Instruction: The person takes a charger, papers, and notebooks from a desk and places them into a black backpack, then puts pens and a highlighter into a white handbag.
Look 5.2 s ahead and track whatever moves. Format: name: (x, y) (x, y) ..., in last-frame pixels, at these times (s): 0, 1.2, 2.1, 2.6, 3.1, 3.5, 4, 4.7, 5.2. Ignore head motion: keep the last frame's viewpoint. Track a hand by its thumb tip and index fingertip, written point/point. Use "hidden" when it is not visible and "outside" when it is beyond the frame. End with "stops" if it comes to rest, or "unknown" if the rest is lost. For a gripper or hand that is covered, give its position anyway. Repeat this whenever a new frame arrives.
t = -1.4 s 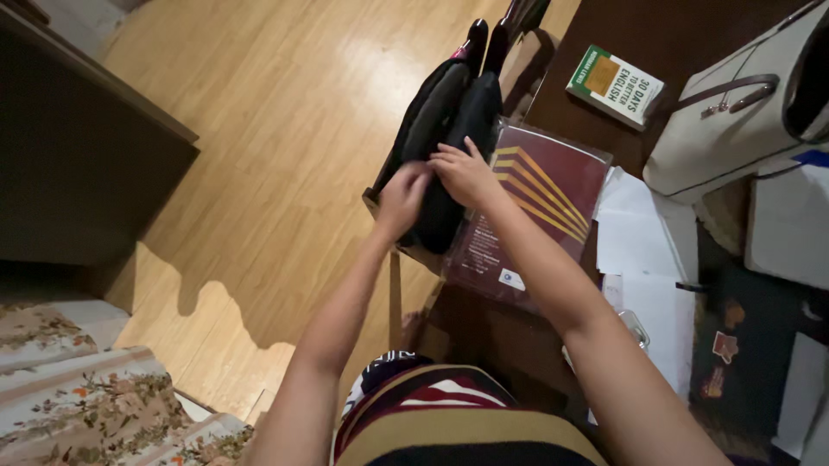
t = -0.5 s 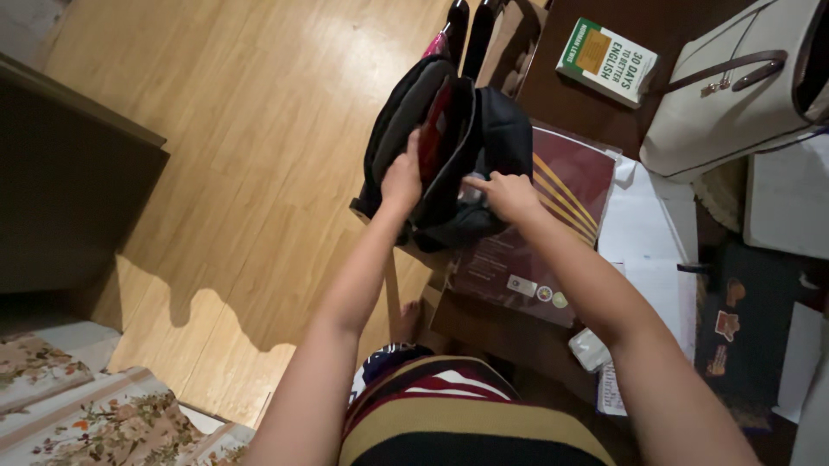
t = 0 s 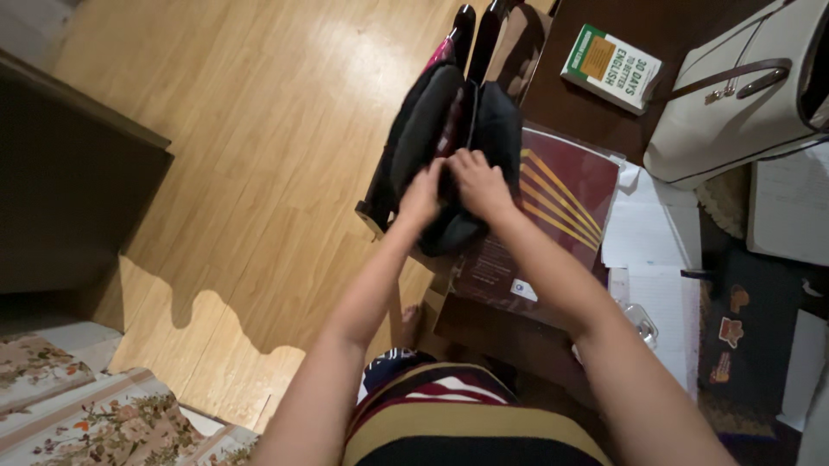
black backpack: (456, 145) (458, 158) (441, 96) stops
phone with beaded strap: (635, 328) (635, 328) (620, 304) (705, 246) (665, 34) (587, 32) (560, 33) (577, 29) (577, 29)
long white envelope: (658, 311) (658, 311) (658, 311) (658, 311) (658, 311) (658, 311) (658, 311) (642, 279) (632, 268)
left hand: (438, 193)/(442, 160) (462, 213)/(466, 182) (601, 304)/(592, 279) (685, 248)/(681, 231) (644, 55)/(638, 29) (586, 37)/(583, 19) (559, 56)/(537, 29) (600, 261)/(588, 242) (596, 277)/(566, 250)
right hand: (464, 182)/(452, 162) (486, 200)/(481, 180) (617, 314)/(619, 310) (688, 273)/(696, 258) (672, 85)/(681, 67) (598, 53)/(608, 44) (569, 82)/(578, 59) (652, 294)/(670, 282) (604, 296)/(656, 284)

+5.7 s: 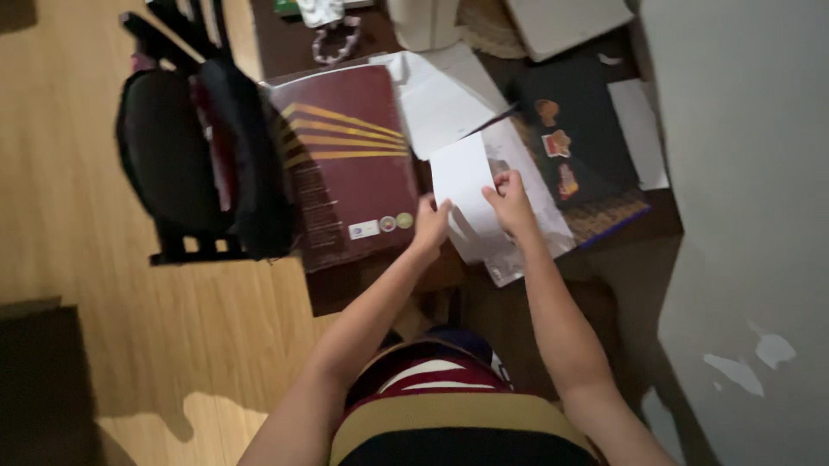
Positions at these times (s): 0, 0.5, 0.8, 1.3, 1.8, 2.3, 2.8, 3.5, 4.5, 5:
long white envelope: (466, 197) (330, 201) (325, 197) (345, 193) stops
black tablet case with stickers: (576, 132) (576, 132) (576, 132) (576, 132) (573, 120) (568, 124) (603, 124) outside (578, 6) (578, 6)
folded white printed sheet: (639, 133) (639, 133) (639, 133) (639, 133) (639, 133) (639, 133) (639, 133) (639, 133) (639, 133) (672, 90)
left hand: (449, 201)/(439, 195) (310, 201)/(296, 190) (323, 205)/(303, 196) (497, 180)/(500, 169) (551, 169)/(528, 157) (564, 157)/(532, 165) (570, 144)/(567, 149) (573, 33)/(572, 17) (602, 153)/(617, 126) (578, 167)/(588, 137)
right hand: (484, 192)/(495, 182) (351, 198)/(355, 180) (353, 206)/(356, 184) (567, 192)/(581, 180) (618, 167)/(622, 172) (610, 162)/(605, 168) (627, 164)/(630, 157) (640, 28)/(634, 24) (652, 158)/(694, 152) (701, 122)/(702, 121)

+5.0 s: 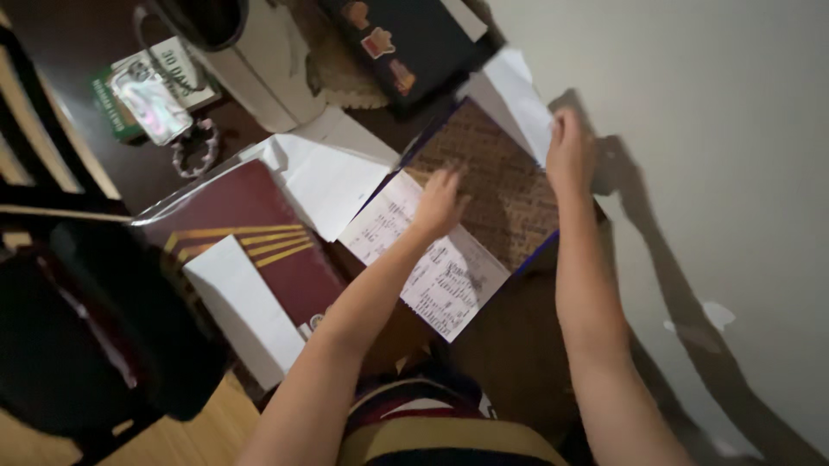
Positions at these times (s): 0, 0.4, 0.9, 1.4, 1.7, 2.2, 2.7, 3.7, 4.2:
folded white printed sheet: (516, 104) (357, 152) (305, 220) (382, 215) (388, 208) (372, 214) (352, 187) (333, 192) (322, 181)
small folded white paper: hidden (483, 125) (483, 125) (483, 125) (439, 153) (347, 217) (336, 187) (320, 193) hidden
blue Valiant record book: (460, 223) (460, 223) (460, 223) (460, 223) (460, 223) (460, 223) (460, 223) (460, 223) (437, 242)
left hand: (468, 199)/(465, 167) (332, 188)/(347, 167) (258, 233)/(288, 216) (341, 214)/(342, 211) (351, 209)/(353, 205) (338, 216)/(342, 208) (316, 176)/(295, 167) (344, 191)/(336, 165) (417, 265)/(405, 231)
right hand: (556, 123)/(557, 120) (387, 248)/(373, 234) (336, 251)/(336, 244) (462, 165)/(472, 143) (439, 183)/(431, 165) (358, 270)/(351, 238) (389, 202)/(389, 192) (349, 216)/(350, 217) (508, 235)/(545, 216)

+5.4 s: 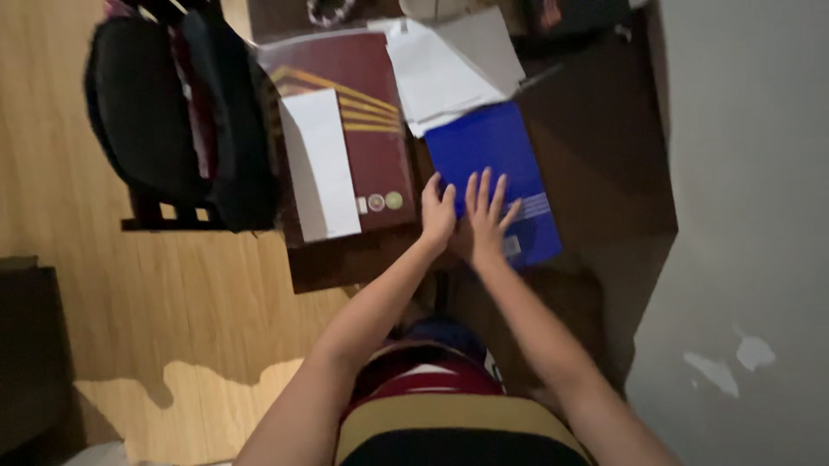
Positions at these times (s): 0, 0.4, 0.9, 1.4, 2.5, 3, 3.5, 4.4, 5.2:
black tablet case with stickers: (576, 18) (576, 18) (576, 18) (576, 18) (576, 18) outside (602, 27) (559, 186) (518, 195)
blue Valiant record book: (495, 185) (498, 187) (504, 172) (396, 141) (375, 128) stops
left hand: (449, 188)/(436, 174) (439, 179)/(429, 176) (461, 137)/(473, 152) (350, 124)/(343, 131) (549, 17)/(535, 8) (548, 28)/(524, 14) (553, 68)/(551, 53) (553, 166)/(558, 164) outside
right hand: (454, 218)/(480, 175) (463, 204)/(471, 180) (502, 184)/(513, 167) (434, 140)/(445, 114) (623, 22)/(644, 8) outside/(640, 7) (670, 35)/(654, 61) (596, 209)/(596, 227) outside

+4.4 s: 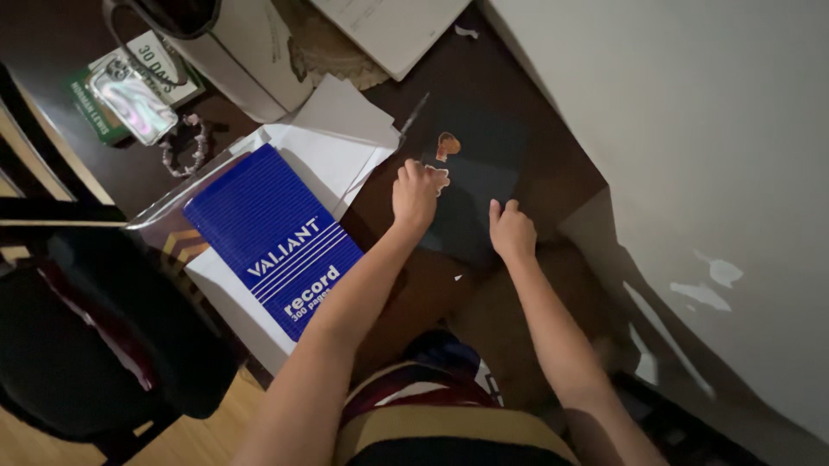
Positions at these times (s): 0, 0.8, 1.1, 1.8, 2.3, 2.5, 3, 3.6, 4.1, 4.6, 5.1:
black tablet case with stickers: (469, 184) (445, 206) (445, 206) (445, 206) hidden hidden hidden hidden hidden hidden hidden
white handwritten notepad: (395, 28) outside outside (433, 66) (467, 177) (472, 176) stops
blue Valiant record book: outside outside outside outside outside outside outside outside (420, 92) (332, 183) (330, 188)
left hand: (433, 184)/(436, 181) (369, 15)/(352, 10) (358, 4)/(356, 17) (380, 114)/(380, 103) (412, 191)/(408, 162) (416, 183)/(414, 154) (388, 58)/(378, 44) (376, 5)/(356, 19) (378, 128)/(347, 129) (304, 234)/(268, 244) (301, 238)/(262, 244)
right hand: (493, 202)/(506, 215) outside outside (496, 92)/(497, 84) (508, 212)/(513, 211) (509, 211)/(516, 214) (474, 71)/(488, 51) outside (450, 107)/(453, 114) (361, 192)/(375, 194) (355, 202)/(366, 185)

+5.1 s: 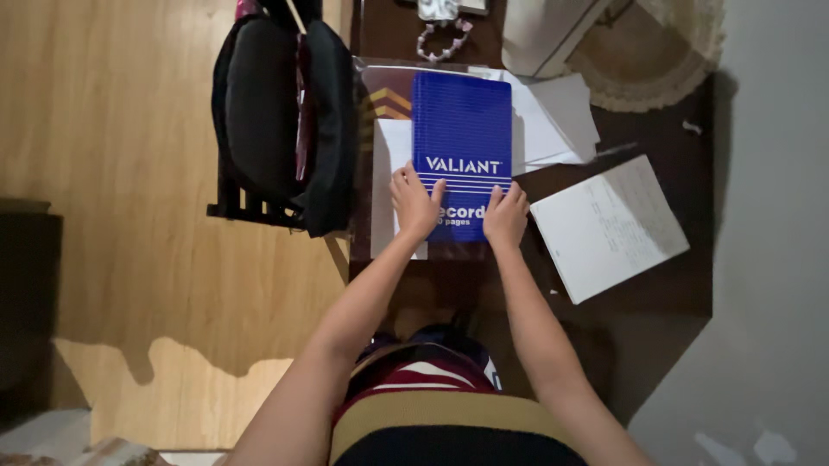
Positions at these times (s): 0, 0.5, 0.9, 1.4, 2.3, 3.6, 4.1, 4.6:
black backpack: (285, 119) (285, 119) (285, 119) (285, 119) (320, 151) (268, 133) stops
blue Valiant record book: (416, 144) (416, 144) (416, 144) (416, 144) (416, 144) (453, 166) (447, 149) (310, 84)
blue Valiant record book: (462, 155) (425, 135) (262, 85) (203, 115) (254, 123) hidden hidden hidden
left hand: (442, 180)/(408, 159) (411, 188)/(370, 161) (280, 170)/(240, 146) (238, 174)/(202, 155) (362, 191)/(334, 172) (406, 160)/(391, 149) (427, 149)/(396, 119) (298, 155)/(245, 127)
right hand: (496, 185)/(512, 179) (474, 169)/(487, 156) (393, 48)/(370, 12) (242, 86)/(161, 31) (281, 105)/(258, 107) (485, 155)/(512, 140) (477, 169)/(489, 151) unknown

